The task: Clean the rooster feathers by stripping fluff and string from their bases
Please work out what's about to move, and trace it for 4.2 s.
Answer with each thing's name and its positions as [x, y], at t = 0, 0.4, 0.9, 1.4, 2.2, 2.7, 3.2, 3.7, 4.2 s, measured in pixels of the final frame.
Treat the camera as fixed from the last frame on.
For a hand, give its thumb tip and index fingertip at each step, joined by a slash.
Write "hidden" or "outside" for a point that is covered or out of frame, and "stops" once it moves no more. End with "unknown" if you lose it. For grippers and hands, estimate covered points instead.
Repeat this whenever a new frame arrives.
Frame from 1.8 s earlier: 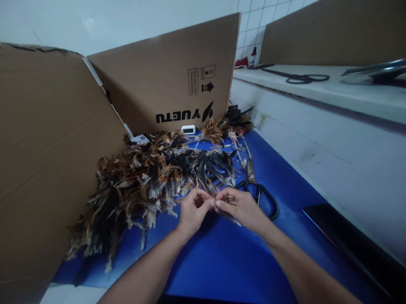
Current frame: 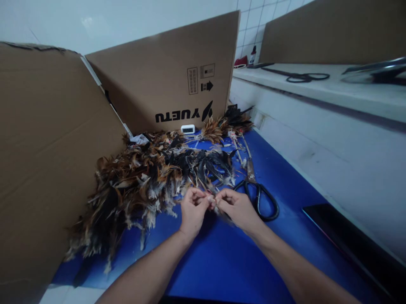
large black-handled scissors: [252, 181] [252, 181] [252, 181] [252, 181] [252, 181] [252, 181] [251, 180] [251, 178] [258, 166]
feathery scrap of red string: [213, 199] [212, 198] [212, 197] [211, 198] [217, 198] [215, 198] [213, 197] [210, 190] [205, 188]
left hand: [212, 197]/[202, 197] [209, 194]/[200, 195] [208, 194]/[199, 195] [206, 193]/[197, 194] [215, 201]/[213, 197] [214, 200]/[214, 200] [213, 199]/[210, 200] [209, 196]/[209, 190] [203, 191]/[205, 188]
right hand: [213, 201]/[218, 205] [217, 202]/[219, 205] [218, 201]/[221, 205] [219, 200]/[221, 205] [219, 196]/[222, 200] [217, 197]/[220, 202] [247, 194]/[256, 191] [250, 190]/[258, 184] [260, 179]/[275, 170]

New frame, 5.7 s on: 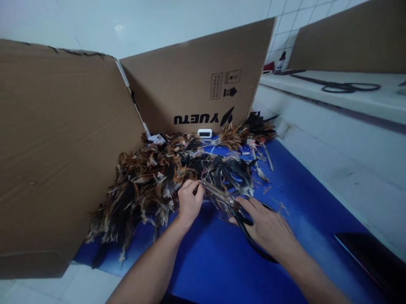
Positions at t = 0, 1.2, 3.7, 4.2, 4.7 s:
large black-handled scissors: [233, 207] [247, 199] [280, 204] stops
left hand: [200, 185]/[205, 187] [207, 186]/[211, 186] [89, 241]/[89, 237] [176, 223]/[179, 219] [218, 196]/[221, 195]
right hand: [233, 216]/[235, 201] [246, 203]/[248, 195] [286, 199]/[291, 199] [254, 230]/[257, 234] [258, 235]/[258, 242]

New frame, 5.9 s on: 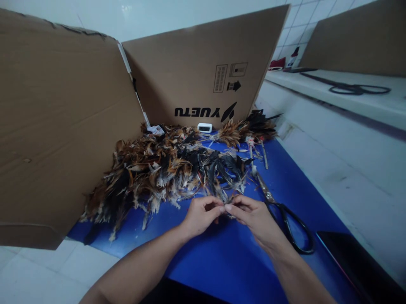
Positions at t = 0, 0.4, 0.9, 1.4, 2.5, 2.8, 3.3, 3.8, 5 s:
dark brown rooster feather: [226, 206] [226, 204] [222, 204] [214, 206] [209, 204] [213, 194] [222, 193] [225, 194] [230, 192]
left hand: [226, 208]/[225, 211] [227, 208]/[224, 211] [222, 201]/[219, 204] [216, 193]/[213, 197] [203, 185]/[200, 189] [196, 180]/[195, 185] [207, 189]/[204, 183] [214, 196]/[213, 195] [220, 202]/[217, 203]
right hand: [225, 205]/[230, 209] [225, 205]/[224, 202] [224, 209]/[223, 207] [216, 218]/[215, 215] [223, 214]/[222, 220] [229, 207]/[229, 212] [229, 204]/[229, 195] [225, 203]/[230, 200] [235, 205]/[236, 202]

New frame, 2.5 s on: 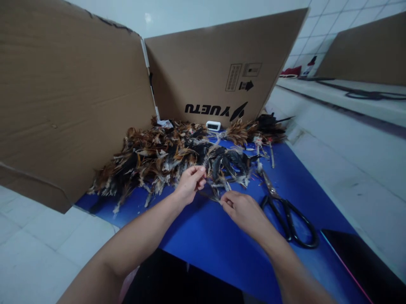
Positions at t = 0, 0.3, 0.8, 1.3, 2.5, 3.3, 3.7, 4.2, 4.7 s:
dark brown rooster feather: [211, 193] [216, 183] [224, 183] [226, 183] [233, 181] [233, 178] stops
left hand: [208, 168]/[204, 173] [202, 163]/[200, 169] [211, 173]/[208, 169] [218, 179]/[216, 181] [223, 184]/[220, 188] [226, 188]/[222, 188] [228, 190]/[223, 190] [228, 187]/[224, 194] [229, 190]/[225, 195]
right hand: [225, 200]/[223, 206] [232, 193]/[231, 198] [232, 188]/[233, 182] [228, 186]/[234, 186] [238, 191]/[239, 189] [224, 191]/[229, 193] [223, 195]/[227, 199] [225, 191]/[228, 191] [226, 186]/[230, 190]

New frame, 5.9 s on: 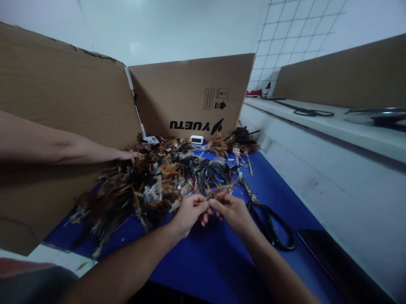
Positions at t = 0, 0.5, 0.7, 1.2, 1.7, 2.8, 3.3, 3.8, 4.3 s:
dark brown rooster feather: [216, 193] [216, 192] [217, 194] [218, 195] [220, 195] [212, 194] [212, 191] [205, 197] [202, 201]
left hand: [213, 201]/[209, 206] [211, 200]/[207, 202] [213, 202]/[210, 204] [211, 199]/[212, 208] [213, 201]/[215, 211] [212, 201]/[212, 212] [208, 195]/[207, 204] [194, 184]/[195, 190] [192, 183]/[192, 190]
right hand: [209, 200]/[213, 202] [211, 196]/[215, 201] [210, 198]/[212, 198] [216, 194]/[218, 198] [214, 194]/[216, 199] [210, 199]/[214, 205] [214, 195]/[214, 195] [212, 205]/[212, 207] [215, 212]/[211, 215]

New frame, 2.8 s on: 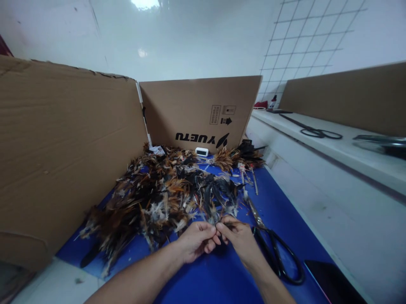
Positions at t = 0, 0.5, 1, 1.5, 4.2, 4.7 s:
dark brown rooster feather: [218, 218] [218, 214] [211, 220] [208, 223] [216, 222] [218, 223]
left hand: [218, 227]/[218, 236] [214, 219]/[213, 227] [201, 206]/[201, 212] [198, 206]/[198, 212] [190, 218]/[189, 222] [192, 219]/[190, 223]
right hand: [216, 224]/[220, 230] [220, 219]/[220, 217] [218, 229]/[218, 230] [220, 234]/[216, 237] [220, 223]/[219, 224] [221, 223]/[220, 222]

